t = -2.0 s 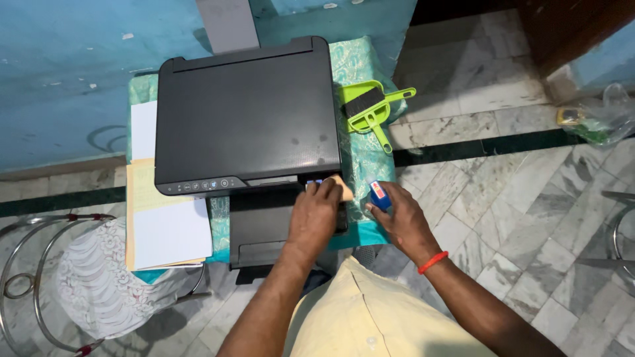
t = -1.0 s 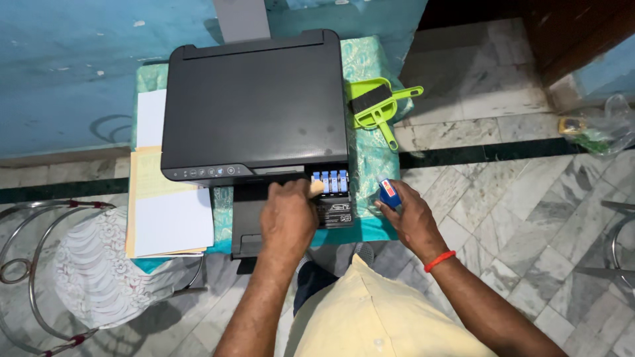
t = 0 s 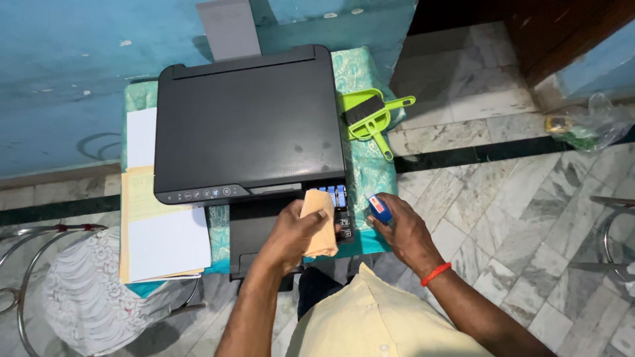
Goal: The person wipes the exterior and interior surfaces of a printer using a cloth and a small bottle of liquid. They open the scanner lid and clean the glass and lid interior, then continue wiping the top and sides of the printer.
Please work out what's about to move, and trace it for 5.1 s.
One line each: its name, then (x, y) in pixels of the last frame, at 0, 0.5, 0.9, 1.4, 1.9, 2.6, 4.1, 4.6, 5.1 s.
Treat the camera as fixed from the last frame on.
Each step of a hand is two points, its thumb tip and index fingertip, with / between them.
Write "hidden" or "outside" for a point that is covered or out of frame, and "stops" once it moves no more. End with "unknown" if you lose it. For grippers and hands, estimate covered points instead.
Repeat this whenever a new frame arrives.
peach cleaning cloth: (319, 222) (317, 201) (340, 215) (346, 212) (348, 213) hidden hidden (328, 206) (325, 201)
spray bottle with blue trigger head: (378, 209) (374, 201) (376, 201) (374, 202) (367, 204) (367, 202) (370, 204) stops
left hand: (324, 211)/(323, 209) (325, 216)/(315, 209) (328, 220)/(335, 215) (334, 216)/(341, 210) (331, 222)/(343, 216) (331, 214)/(338, 208) (331, 222)/(329, 222) (321, 221)/(332, 206) (310, 211)/(308, 193)
right hand: (370, 218)/(378, 197) (365, 211)/(371, 191) (367, 212)/(374, 192) (365, 213)/(371, 191) (359, 215)/(365, 191) (359, 214)/(364, 191) (361, 216)/(366, 192) stops

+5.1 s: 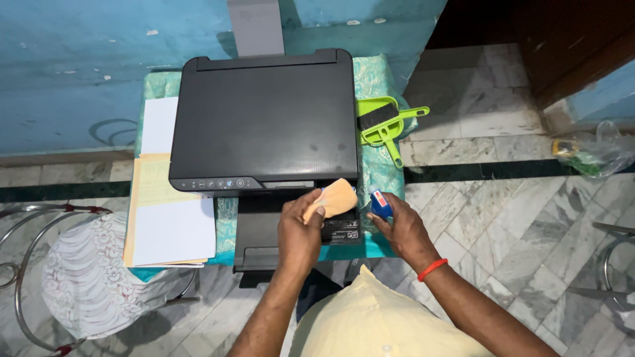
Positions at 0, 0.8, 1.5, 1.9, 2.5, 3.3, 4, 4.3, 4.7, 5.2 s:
peach cleaning cloth: (334, 199) (355, 213) (343, 215) (353, 221) (304, 203) (331, 217) (353, 230) (343, 231) (334, 234) (326, 271)
left hand: (319, 208)/(319, 190) (353, 229)/(346, 200) (338, 228)/(338, 206) (351, 234)/(352, 214) (296, 214)/(299, 192) (326, 236)/(329, 229) (352, 231)/(352, 225) (334, 230)/(340, 213) (321, 234)/(328, 214) (314, 270)/(320, 253)

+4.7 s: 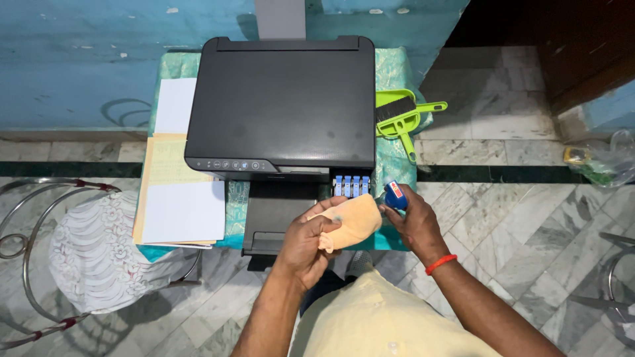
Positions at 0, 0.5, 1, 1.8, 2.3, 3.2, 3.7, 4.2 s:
peach cleaning cloth: (350, 222) (336, 260) (347, 254) (348, 237) (350, 231) (343, 222) (340, 217) (323, 233)
spray bottle with blue trigger head: (394, 197) (394, 198) (395, 199) (394, 199) (394, 199) (394, 199) (394, 200) (390, 225)
black printer ink tank cover: (353, 217) (353, 217) (351, 218) (352, 205) (352, 192) (353, 184) stops
left hand: (337, 221)/(344, 202) (325, 258)/(332, 242) (336, 255)/(342, 236) (339, 242)/(340, 212) (341, 236)/(337, 198) (346, 228)/(342, 183) (335, 223)/(331, 201) (316, 236)/(315, 222)
right hand: (381, 209)/(392, 189) (382, 208)/(393, 188) (383, 209)/(392, 190) (382, 211)/(392, 192) (381, 210)/(392, 190) (382, 209)/(392, 192) (382, 210)/(391, 195) (379, 236)/(374, 207)

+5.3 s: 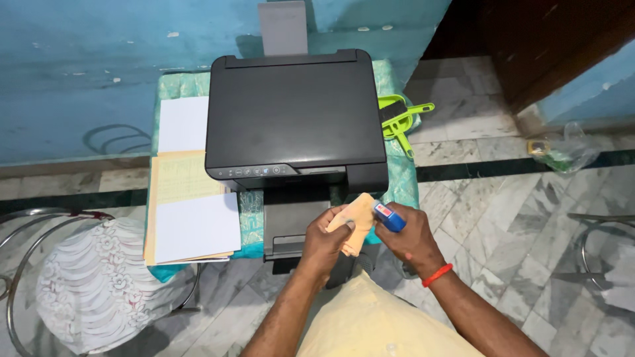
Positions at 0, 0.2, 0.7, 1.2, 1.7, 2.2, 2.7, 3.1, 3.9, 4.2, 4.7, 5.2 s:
peach cleaning cloth: (355, 221) (352, 214) (352, 172) (375, 176) (378, 176) (385, 167) (376, 182) (357, 192) (355, 205) (340, 208) (307, 178) (341, 173)
spray bottle with blue trigger head: (390, 219) (402, 212) (422, 184) (418, 180) (422, 176) (425, 176) (421, 176) (420, 177) (423, 180) (420, 178) stops
left hand: (352, 224)/(353, 209) (348, 218)/(349, 204) (353, 199)/(355, 172) (382, 203)/(384, 171) (388, 204)/(389, 173) (393, 194)/(393, 164) (381, 213)/(385, 180) (360, 223)/(364, 191) (345, 214)/(341, 188) (340, 215)/(334, 196) (319, 196)/(315, 171) (353, 188)/(352, 172)
right hand: (377, 222)/(378, 217) (380, 213)/(389, 208) (405, 183)/(417, 169) (404, 184)/(405, 165) (405, 183)/(410, 165) (408, 182)/(411, 165) (403, 182)/(408, 166) (404, 184)/(408, 168) (408, 188)/(428, 153) (408, 189)/(428, 156) (408, 185)/(413, 168) (407, 185)/(414, 166)

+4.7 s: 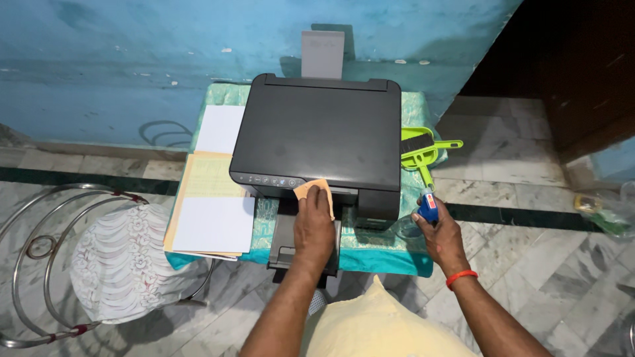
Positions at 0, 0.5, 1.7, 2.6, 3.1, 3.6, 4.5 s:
peach cleaning cloth: (315, 193) (348, 193) (339, 191) (354, 202) (343, 212) (349, 219) (360, 141)
left hand: (323, 212)/(323, 188) (356, 210)/(358, 194) (343, 214)/(348, 191) (356, 199)/(356, 185) (332, 212)/(338, 197) (348, 224)/(347, 207) (311, 225)/(312, 216)
right hand: (413, 216)/(422, 200) (413, 215)/(422, 198) (416, 212)/(423, 196) (416, 214)/(424, 196) (414, 217)/(436, 189) (387, 222)/(391, 202) (367, 158)/(364, 137)

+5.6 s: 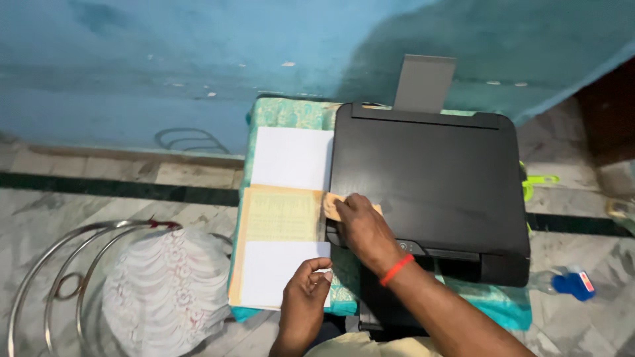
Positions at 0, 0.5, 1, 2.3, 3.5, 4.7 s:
peach cleaning cloth: (342, 206) (461, 161) (424, 166) (450, 216) (450, 258) (437, 249)
left hand: (330, 275)/(331, 263) (308, 263)/(309, 252) (298, 267)/(296, 254) (324, 264)/(325, 248) (349, 296)/(345, 280) (354, 293)/(350, 278)
right hand: (344, 224)/(336, 204) (455, 173)/(462, 169) (424, 178)/(427, 171) (449, 232)/(449, 219) (446, 277)/(430, 251) (439, 278)/(418, 256)

